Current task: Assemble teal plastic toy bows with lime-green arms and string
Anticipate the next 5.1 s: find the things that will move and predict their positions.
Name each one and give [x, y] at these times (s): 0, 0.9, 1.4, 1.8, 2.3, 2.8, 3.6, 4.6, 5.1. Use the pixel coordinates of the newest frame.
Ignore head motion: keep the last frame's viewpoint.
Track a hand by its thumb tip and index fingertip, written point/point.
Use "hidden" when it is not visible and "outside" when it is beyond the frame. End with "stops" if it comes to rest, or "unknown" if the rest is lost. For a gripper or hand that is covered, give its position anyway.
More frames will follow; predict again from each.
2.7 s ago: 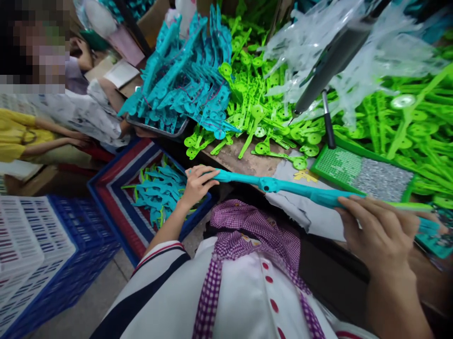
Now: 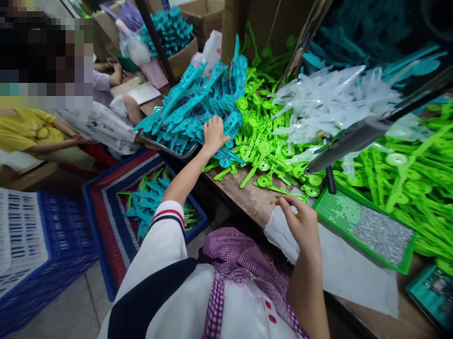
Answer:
teal plastic bow half-shell: hidden [249, 88] [265, 187] [338, 248] [386, 236] [366, 216] [353, 211] [357, 210] [346, 205]
thin red and blue wire: hidden [260, 63] [265, 181] [346, 246] [399, 231] [375, 212] [359, 208] [364, 208] [351, 203]
left hand: [235, 133]/[225, 121] [241, 155]/[231, 132] [214, 215]/[210, 203] [316, 237]/[315, 224] [322, 278]/[331, 249] [317, 251]/[321, 230] [314, 209]/[309, 211] [326, 261]/[328, 222] [319, 251]/[323, 221]
right hand: [278, 195]/[274, 195] [234, 123]/[233, 123] [265, 212]/[263, 213] [318, 277]/[312, 272] [365, 255]/[360, 250] [358, 231]/[346, 226] [353, 228]/[334, 223] [350, 230]/[339, 223] [447, 281]/[443, 278]

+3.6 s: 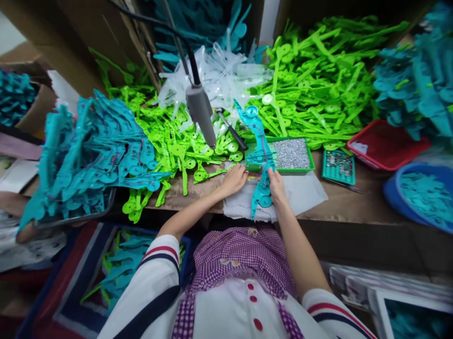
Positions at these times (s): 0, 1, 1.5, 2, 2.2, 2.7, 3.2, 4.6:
left hand: [246, 172]/[246, 175] [273, 203]/[260, 174] [268, 199]/[257, 176] [268, 200]/[259, 176] [267, 195]/[258, 173] stops
right hand: [269, 167]/[263, 171] [267, 171]/[264, 170] [334, 158]/[333, 157] [329, 161]/[330, 161] [329, 161]/[330, 159] [333, 160]/[333, 160] [266, 174]/[267, 174] [275, 185]/[275, 182]

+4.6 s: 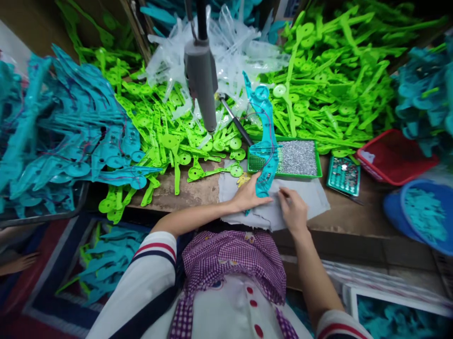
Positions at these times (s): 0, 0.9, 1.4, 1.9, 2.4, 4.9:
teal plastic bow half-shell: [268, 148] [267, 148] [269, 150] [301, 206] [259, 197] [259, 208]
thin red and blue wire: [272, 143] [271, 144] [273, 145] [291, 241] [225, 213] [284, 207]
left hand: [272, 201]/[263, 172] [273, 201]/[264, 172] [270, 201]/[264, 172] [259, 257]/[271, 250] [209, 225]/[209, 221] [245, 219]/[252, 214]
right hand: [280, 191]/[278, 187] [270, 179]/[267, 177] [270, 190]/[271, 178] [310, 228]/[307, 221] [267, 197]/[268, 185] [347, 217]/[336, 205]

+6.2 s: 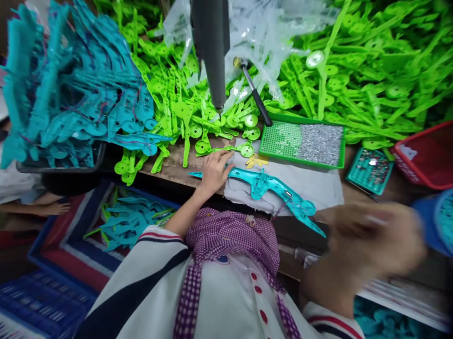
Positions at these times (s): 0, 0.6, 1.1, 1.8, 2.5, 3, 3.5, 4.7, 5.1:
thin red and blue wire: hidden [256, 213] [273, 207] [284, 225] [274, 214] [264, 209] [264, 192] [248, 199] [258, 200]
left hand: [238, 170]/[237, 160] [254, 214]/[259, 211] [251, 192]/[247, 179] [258, 185]/[259, 182] [259, 185]/[261, 184] [258, 187]/[261, 179] unknown
right hand: [321, 198]/[316, 213] [257, 219]/[252, 218] [290, 194]/[287, 192] [292, 199]/[289, 198] [275, 194]/[277, 199] [270, 193]/[271, 196] [260, 180]/[259, 179] [263, 185]/[261, 183] [263, 188]/[260, 184]

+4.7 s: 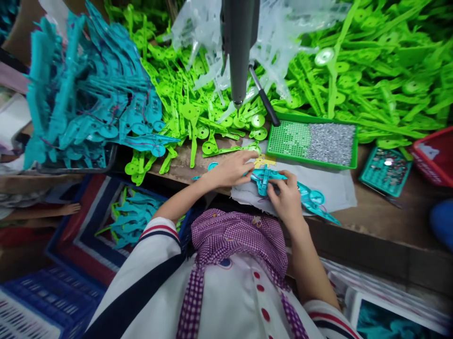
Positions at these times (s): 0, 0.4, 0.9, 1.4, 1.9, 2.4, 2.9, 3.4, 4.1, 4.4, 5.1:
teal plastic bow half-shell: [264, 179] [264, 178] [264, 178] [264, 179] [268, 177] [266, 179] [255, 182] [263, 175] [269, 181] [273, 182] [275, 184]
thin red and blue wire: [255, 198] [265, 199] [267, 201] [266, 202] hidden hidden hidden hidden hidden hidden hidden
left hand: [249, 173]/[249, 173] [248, 171]/[249, 171] [254, 174]/[254, 173] [243, 169]/[242, 169] [258, 140]/[260, 142] [166, 167]/[166, 169] [167, 153]/[172, 156] [207, 184]/[208, 181] [169, 180]/[172, 180] [176, 174]/[176, 174] [181, 171]/[183, 170]
right hand: [270, 184]/[268, 181] [270, 187]/[267, 183] [270, 188]/[266, 184] [270, 188]/[266, 185] [276, 185]/[271, 181] [273, 198]/[275, 187] [281, 202]/[289, 187] [262, 192]/[267, 170] [257, 187]/[260, 169] [261, 188]/[262, 171] [299, 198]/[299, 193]

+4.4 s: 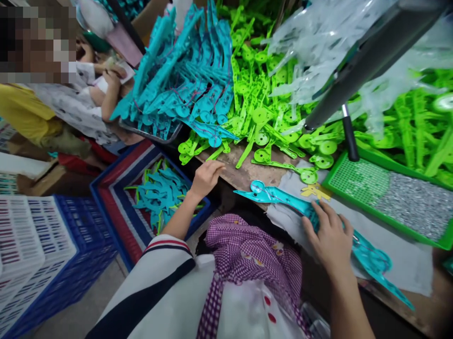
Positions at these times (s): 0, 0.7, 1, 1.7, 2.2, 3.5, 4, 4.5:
long lime-green bow arm: [253, 137] [253, 137] [253, 137] [245, 143] [266, 134] hidden hidden hidden
lime-green bow arm with round hub: [190, 155] [190, 155] [190, 155] [190, 155] [190, 155] [194, 163] [193, 147] [197, 145]
left hand: [226, 169]/[224, 168] [229, 167]/[229, 167] [232, 169]/[232, 168] [244, 163]/[242, 159] [262, 148]/[264, 141] [183, 148]/[184, 153] [188, 145]/[182, 147] [198, 138]/[193, 136]
right hand: [303, 217]/[311, 200] [351, 248]/[353, 243] [344, 221]/[347, 212] [303, 227]/[297, 222] [283, 221]/[278, 216] [258, 220]/[259, 218] [254, 216]/[254, 216] [254, 209]/[250, 206]

